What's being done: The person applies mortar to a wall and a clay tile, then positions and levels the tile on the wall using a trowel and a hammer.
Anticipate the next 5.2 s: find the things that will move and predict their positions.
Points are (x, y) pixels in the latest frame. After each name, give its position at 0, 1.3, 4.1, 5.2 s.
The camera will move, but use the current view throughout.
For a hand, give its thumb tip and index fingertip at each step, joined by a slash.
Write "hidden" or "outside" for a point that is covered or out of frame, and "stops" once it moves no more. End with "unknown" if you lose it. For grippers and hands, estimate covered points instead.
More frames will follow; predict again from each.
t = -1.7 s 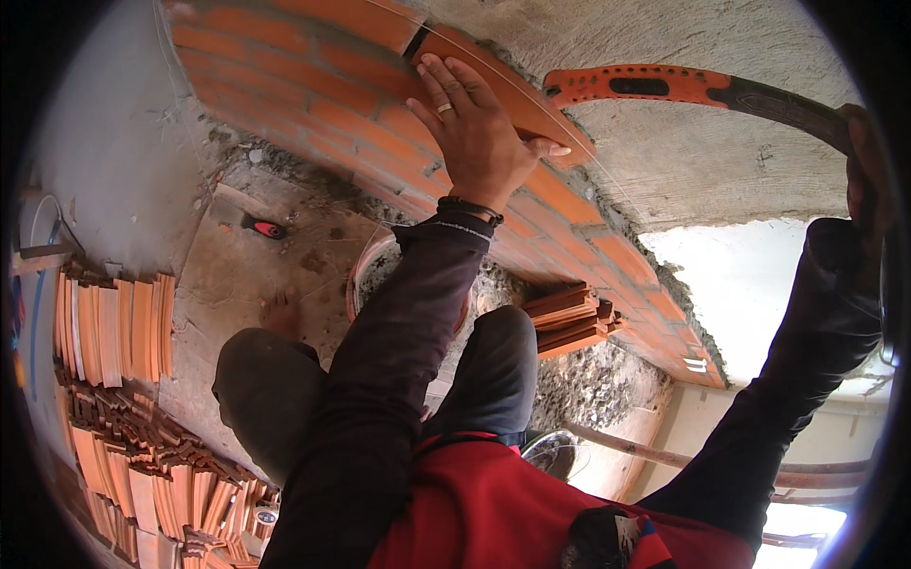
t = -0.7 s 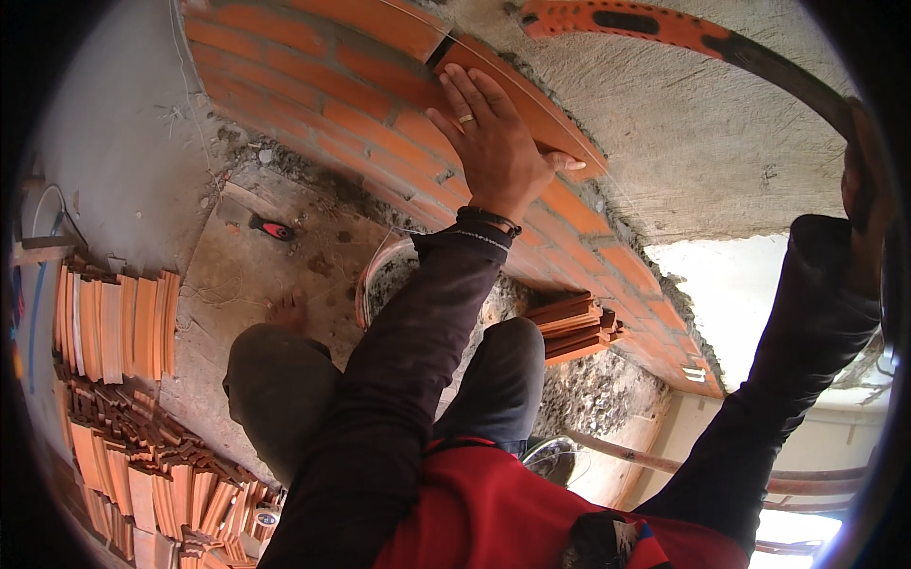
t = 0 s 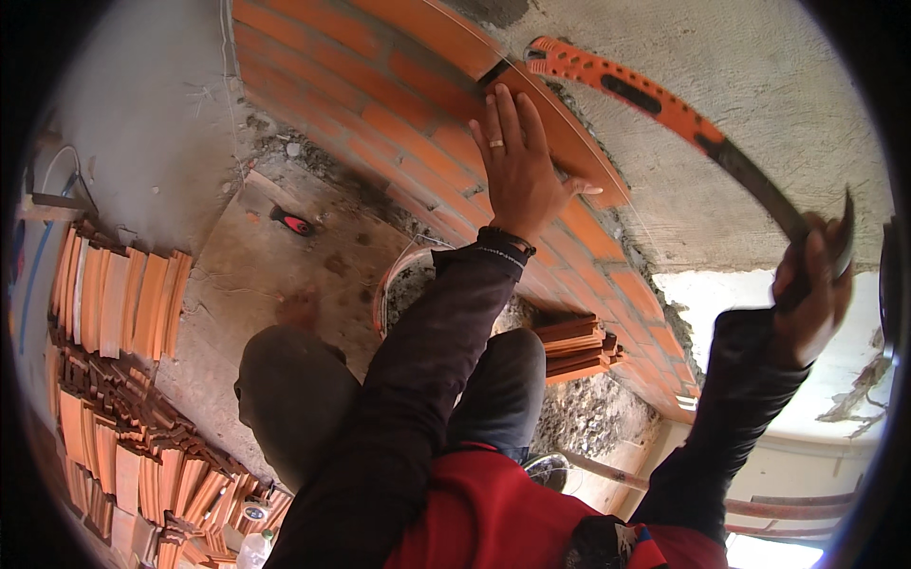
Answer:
claw hammer with orange and black handle: (712, 142) outside outside (554, 347)

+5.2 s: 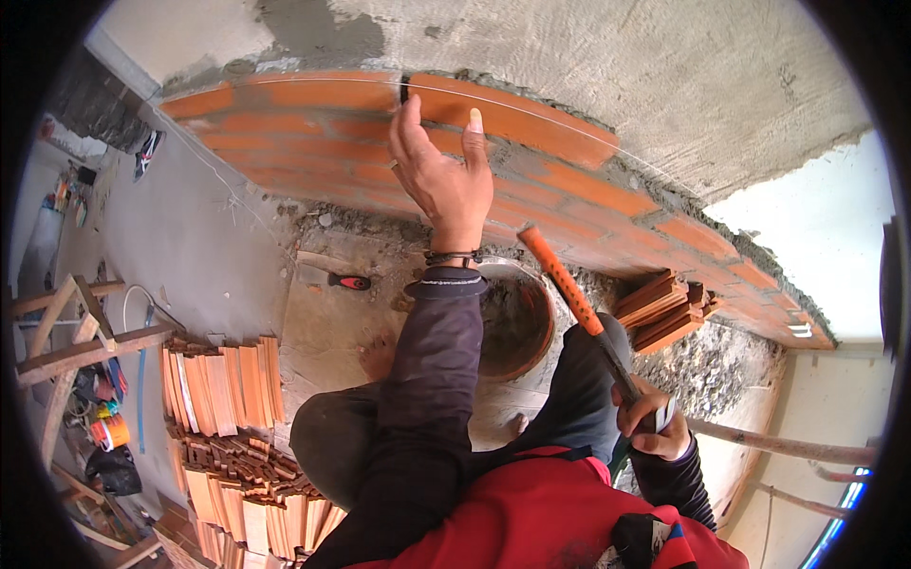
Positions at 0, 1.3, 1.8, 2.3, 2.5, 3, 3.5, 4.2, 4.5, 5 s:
claw hammer with orange and black handle: (601, 334) (604, 302) (614, 294) (639, 318) (656, 336) (609, 349) (563, 315) (582, 341) stops
left hand: (478, 119)/(413, 99) (377, 118)/(396, 101) (350, 135)/(379, 116) (346, 132)/(366, 119) (370, 122)/(370, 113) (466, 111)/(444, 88) (424, 108)/(397, 67) (377, 421)/(358, 394) (382, 253)/(379, 244) (425, 231)/(414, 232)
right hand: (638, 447)/(632, 428) (605, 403)/(607, 376) (608, 403)/(614, 380) (645, 411)/(647, 392) (657, 418)/(660, 401) (623, 411)/(622, 400) (589, 373)/(589, 374) (616, 344)/(615, 330) (674, 379)/(674, 377) (647, 500)/(651, 505)

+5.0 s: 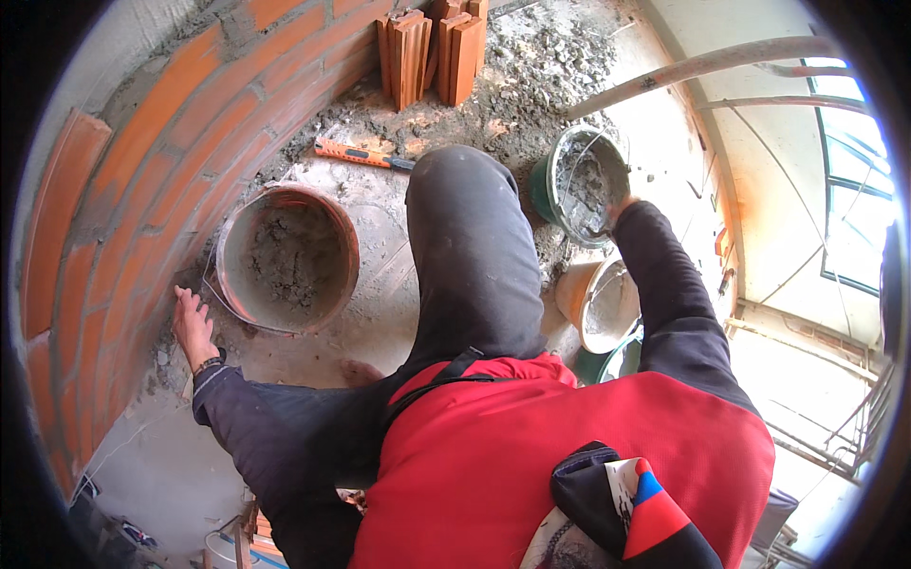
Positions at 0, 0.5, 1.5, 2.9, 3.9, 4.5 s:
pointed steel masonry trowel: (598, 199) (589, 213) (609, 226) (318, 255) (304, 221) (319, 214)
orange mortar bucket: (288, 259) (288, 259) (287, 262) (289, 287) (283, 299) (295, 261)
left hand: (180, 287)/(186, 289) (189, 267)/(214, 260) (207, 254)/(230, 247) (211, 250)/(239, 245) (234, 236)/(253, 237) (259, 223)/(261, 218)
right hand: (612, 204)/(620, 203) (590, 261)/(594, 254) (604, 269)/(600, 281) (372, 278)/(374, 265) (321, 222)/(326, 216) (337, 225)/(329, 211)

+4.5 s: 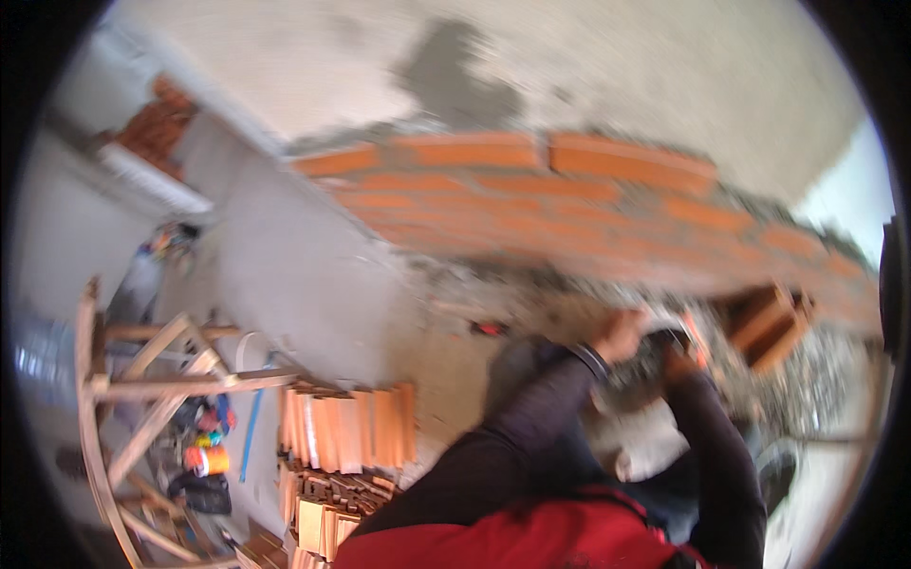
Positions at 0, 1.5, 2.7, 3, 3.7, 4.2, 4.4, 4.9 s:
pointed steel masonry trowel: (658, 356) (648, 365) (617, 388) (626, 392) (633, 377) (621, 387) (634, 362) (651, 363)
orange mortar bucket: (651, 363) (622, 353) (634, 360) stops
left hand: (641, 320)/(642, 319) (596, 293)/(598, 304) (622, 297)/(617, 316) (620, 295)/(617, 316) (628, 295)/(624, 313) (626, 293)/(620, 312) stops
right hand: (664, 373)/(666, 361) (657, 410)/(658, 406) (619, 408)/(627, 407) (627, 412)/(628, 404) (648, 404)/(654, 406) (634, 405)/(636, 403) (649, 406)/(654, 403) (666, 389)/(678, 394)

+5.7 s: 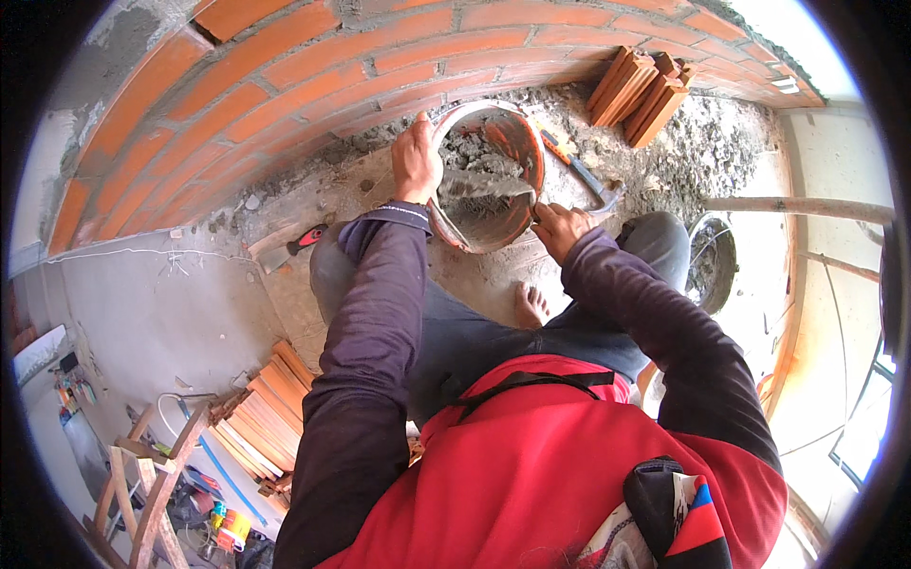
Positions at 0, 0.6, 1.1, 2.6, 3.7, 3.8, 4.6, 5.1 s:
pointed steel masonry trowel: (495, 189) (524, 165) (497, 206) (539, 158) outside outside outside outside
left hand: (419, 118)/(427, 142) (423, 117)/(434, 135) (428, 115)/(439, 136) (393, 134)/(414, 145) (392, 141)/(407, 153) (392, 140)/(408, 152) (394, 132)/(407, 144) (393, 133)/(409, 143)
right hand: (533, 226)/(540, 220) (559, 181)/(578, 179) (546, 224)/(559, 223) (611, 207)/(615, 197) outside outside outside outside

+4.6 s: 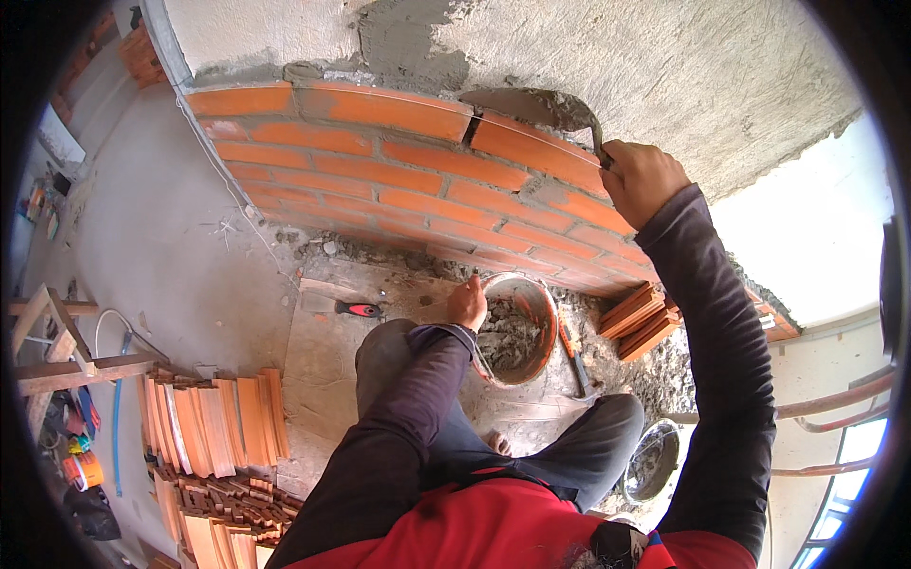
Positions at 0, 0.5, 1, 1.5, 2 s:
pointed steel masonry trowel: (548, 110) (546, 101) (563, 120) (582, 125) (631, 142)
right hand: (611, 170)/(617, 166) (607, 170)/(615, 166) (624, 182)/(631, 176) (639, 191)/(645, 182) (672, 222)/(675, 209)

